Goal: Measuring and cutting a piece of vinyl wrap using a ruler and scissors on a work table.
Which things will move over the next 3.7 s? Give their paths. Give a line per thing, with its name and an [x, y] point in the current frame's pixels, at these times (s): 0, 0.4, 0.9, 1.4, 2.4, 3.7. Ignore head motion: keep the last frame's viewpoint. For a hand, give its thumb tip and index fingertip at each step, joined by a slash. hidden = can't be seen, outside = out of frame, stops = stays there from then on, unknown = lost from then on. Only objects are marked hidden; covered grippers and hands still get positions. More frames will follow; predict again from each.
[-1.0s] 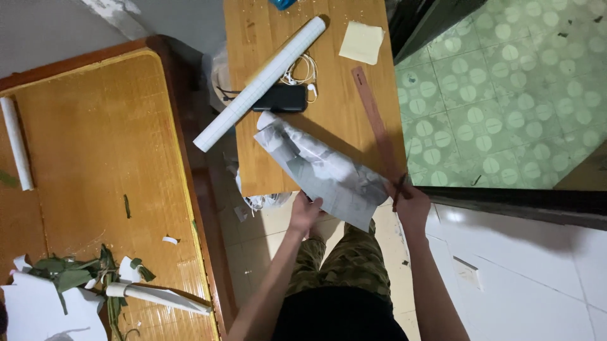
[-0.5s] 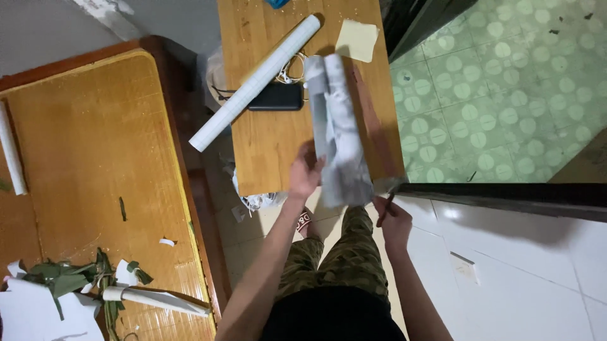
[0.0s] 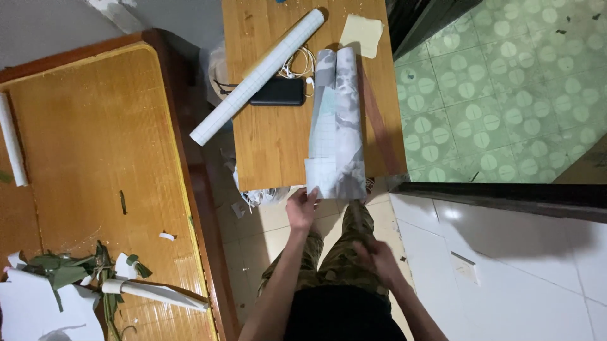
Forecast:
dark scissors: [365, 254] [344, 221] stops
left hand: [316, 188]/[313, 195] [316, 191]/[316, 197] [324, 196]/[321, 194] [325, 197]/[323, 195] [327, 193]/[325, 199] [326, 190]/[323, 193]
right hand: [353, 242]/[359, 255] [343, 236]/[346, 255] [337, 224]/[339, 248] [337, 219]/[338, 243] [333, 221]/[337, 244] [333, 217]/[336, 239]

